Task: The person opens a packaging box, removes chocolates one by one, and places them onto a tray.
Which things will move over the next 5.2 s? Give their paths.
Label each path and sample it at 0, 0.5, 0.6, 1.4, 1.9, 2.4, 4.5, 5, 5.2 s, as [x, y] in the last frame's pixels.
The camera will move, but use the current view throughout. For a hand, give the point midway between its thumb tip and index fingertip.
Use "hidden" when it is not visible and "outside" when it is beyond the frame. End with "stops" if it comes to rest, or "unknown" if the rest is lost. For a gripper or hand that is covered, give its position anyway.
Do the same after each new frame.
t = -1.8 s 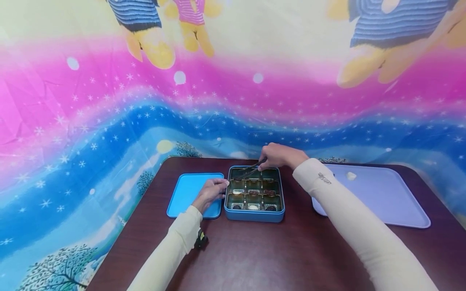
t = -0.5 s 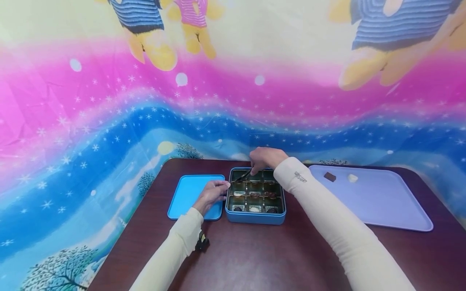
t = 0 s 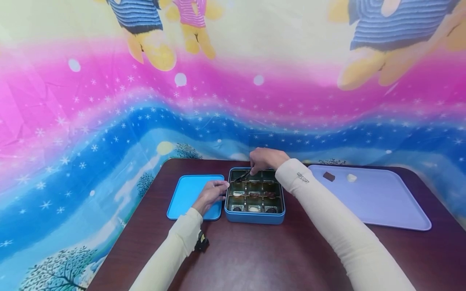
metal tongs: [244, 175] [244, 174] [245, 175] [259, 162] [292, 153] [328, 155] [388, 169] [343, 153] [335, 155]
dark chocolate piece: hidden hidden hidden [247, 169] [277, 159] [311, 158] [376, 181] stops
right hand: [257, 175] [258, 173] [258, 173] [271, 161] [305, 155] [343, 158] [408, 176] [359, 158] [349, 158]

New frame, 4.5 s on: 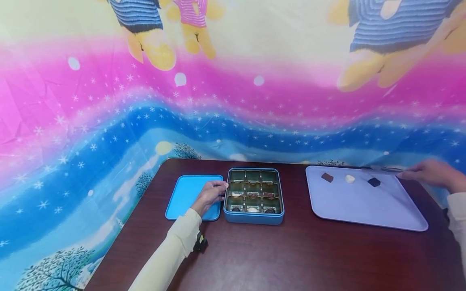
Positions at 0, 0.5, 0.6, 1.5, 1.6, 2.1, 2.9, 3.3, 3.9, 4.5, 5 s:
metal tongs: [386, 170] [342, 154] [334, 155] [299, 171] [295, 174] [285, 183] [279, 187] [278, 188] [277, 189] [283, 179] [301, 168]
brown square chocolate: [269, 196] [269, 196] [269, 196] [269, 196] [269, 196] [269, 196] [269, 196] [269, 196] [269, 196] [270, 186] [288, 175]
right hand: [405, 177] [358, 158] [348, 159] [310, 174] [307, 177] [298, 186] [291, 190] [291, 191] [291, 190] [297, 180] [319, 172]

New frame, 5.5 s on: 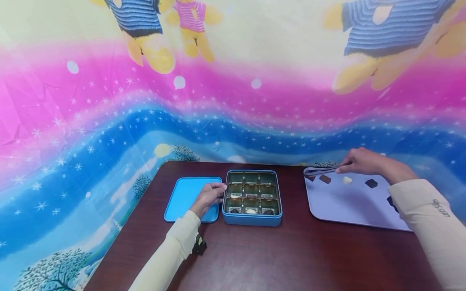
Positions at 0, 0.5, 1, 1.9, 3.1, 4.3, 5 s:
metal tongs: [323, 171] [335, 180] [339, 183] [316, 172] [270, 182] [259, 189] [259, 190]
brown square chocolate: [310, 177] [323, 186] [327, 189] stops
right hand: [339, 174] [352, 183] [356, 186] [331, 175] [281, 184] [270, 190] [271, 191]

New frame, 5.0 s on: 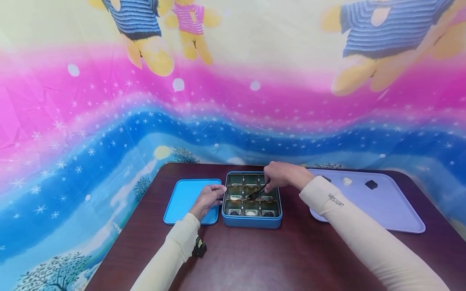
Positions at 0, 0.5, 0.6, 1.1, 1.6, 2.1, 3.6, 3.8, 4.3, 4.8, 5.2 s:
metal tongs: [258, 192] [259, 191] [259, 191] [261, 188] [266, 180] [287, 171] [356, 181] [359, 182] [363, 188] [355, 176] [319, 166]
brown square chocolate: [251, 198] [251, 198] [251, 198] [251, 196] [255, 188] [275, 179] [341, 187] [344, 189] [350, 192] stops
right hand: [270, 193] [271, 192] [272, 192] [274, 188] [281, 180] [302, 173] [373, 185] [376, 187] [383, 191] [369, 180] [334, 169]

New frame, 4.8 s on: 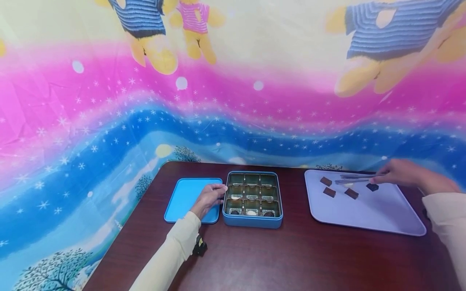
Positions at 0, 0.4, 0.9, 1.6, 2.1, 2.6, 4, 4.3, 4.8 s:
metal tongs: [357, 178] [321, 167] [289, 166] [255, 178] [248, 186] [245, 189] [242, 192] [242, 191] [242, 187]
right hand: [371, 182] [336, 170] [302, 169] [269, 179] [259, 184] [259, 188] [253, 192] [254, 191] [256, 186]

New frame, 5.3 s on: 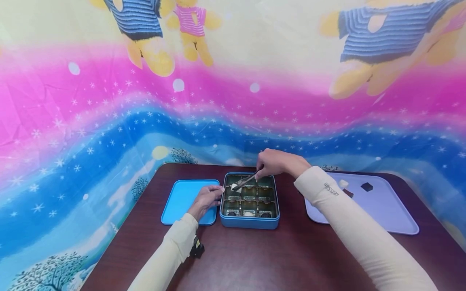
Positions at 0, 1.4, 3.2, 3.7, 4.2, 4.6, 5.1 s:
metal tongs: [245, 181] [316, 161] hidden hidden hidden [327, 167] [294, 176]
white chocolate piece: [236, 188] [301, 164] hidden hidden [371, 197] [371, 197] hidden
right hand: [261, 180] [332, 165] unknown

